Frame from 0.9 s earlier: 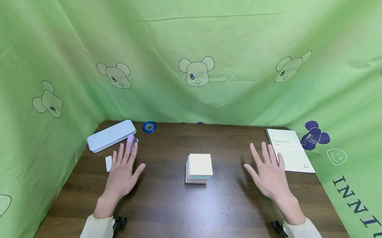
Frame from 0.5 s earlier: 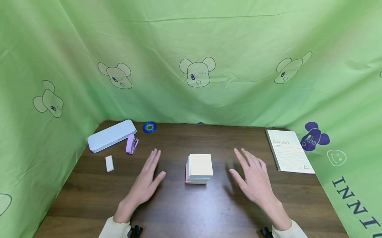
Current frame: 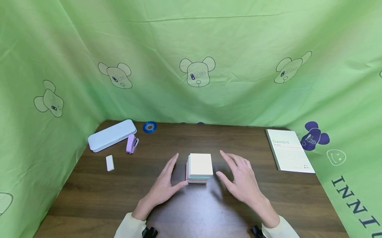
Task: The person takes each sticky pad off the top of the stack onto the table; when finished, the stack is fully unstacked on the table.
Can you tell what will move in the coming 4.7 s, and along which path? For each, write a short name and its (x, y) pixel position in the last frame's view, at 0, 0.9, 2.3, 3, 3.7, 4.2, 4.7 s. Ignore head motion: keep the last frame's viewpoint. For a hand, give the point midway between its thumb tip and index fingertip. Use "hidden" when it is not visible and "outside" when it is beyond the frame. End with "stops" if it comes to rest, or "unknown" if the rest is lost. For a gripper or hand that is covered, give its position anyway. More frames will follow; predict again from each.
cream sticky pad: (201, 164) (201, 164) (205, 158) (222, 141) (222, 143) (223, 138) (223, 138)
left hand: (185, 168) (193, 173) stops
right hand: (222, 164) (210, 164) (210, 162) (226, 144) (229, 144) (229, 139) (230, 138)

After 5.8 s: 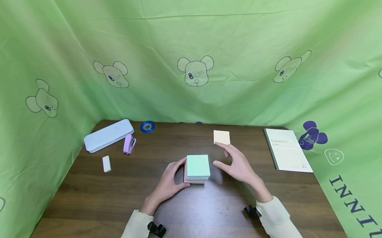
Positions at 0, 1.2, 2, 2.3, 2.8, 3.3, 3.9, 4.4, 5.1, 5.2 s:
mint green sticky pad: (198, 165) (198, 166) (225, 156) (237, 151) (242, 147) (241, 143) (240, 140) stops
right hand: (217, 154) (201, 169) (229, 159) (241, 153) (247, 149) (246, 144) (246, 140) (248, 140) (236, 150) (233, 152)

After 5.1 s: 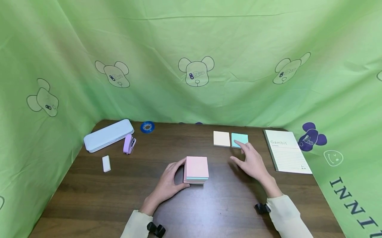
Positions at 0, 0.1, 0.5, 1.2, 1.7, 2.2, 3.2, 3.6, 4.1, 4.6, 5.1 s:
pink sticky pad: (198, 167) (198, 167) (198, 167) (198, 167) (197, 168) (203, 165) (253, 154) (260, 155) (259, 153) (258, 146) (257, 144)
right hand: (236, 150) (233, 152) (221, 159) (204, 166) (200, 170) (206, 168) (256, 157) (264, 158) (263, 156) (263, 149) (262, 146)

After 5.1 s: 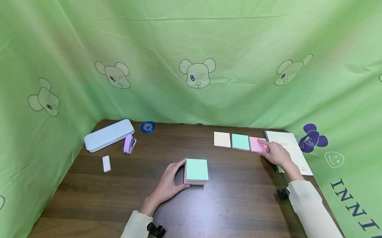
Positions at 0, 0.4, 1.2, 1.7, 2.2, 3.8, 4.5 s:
mint green sticky pad: (197, 169) (197, 169) (197, 169) (197, 169) (197, 169) (223, 158) (222, 157)
right hand: (263, 147) (263, 148) (238, 160) (218, 166) (203, 170) (226, 160) (228, 159)

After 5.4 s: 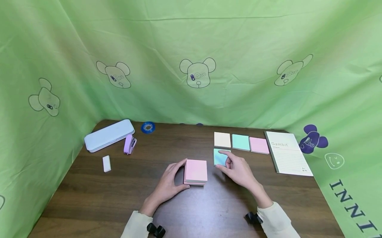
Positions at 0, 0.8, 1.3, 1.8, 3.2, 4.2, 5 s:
pink sticky pad: (196, 170) (196, 170) (196, 170) (199, 170) (246, 162) (242, 160) (242, 160)
right hand: (220, 160) (201, 173) (200, 172) (203, 173) (250, 164) (249, 162) (236, 163)

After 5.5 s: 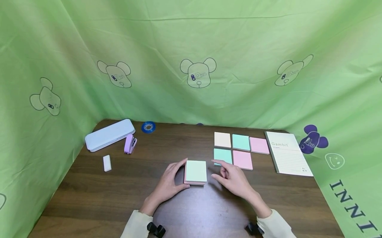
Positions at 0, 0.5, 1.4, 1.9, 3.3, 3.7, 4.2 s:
pale green sticky pad: (196, 171) (196, 171) (199, 172) (212, 171) (264, 167) (263, 165) (262, 164)
right hand: (214, 170) (200, 171) (202, 175) (216, 174) (270, 168) stops

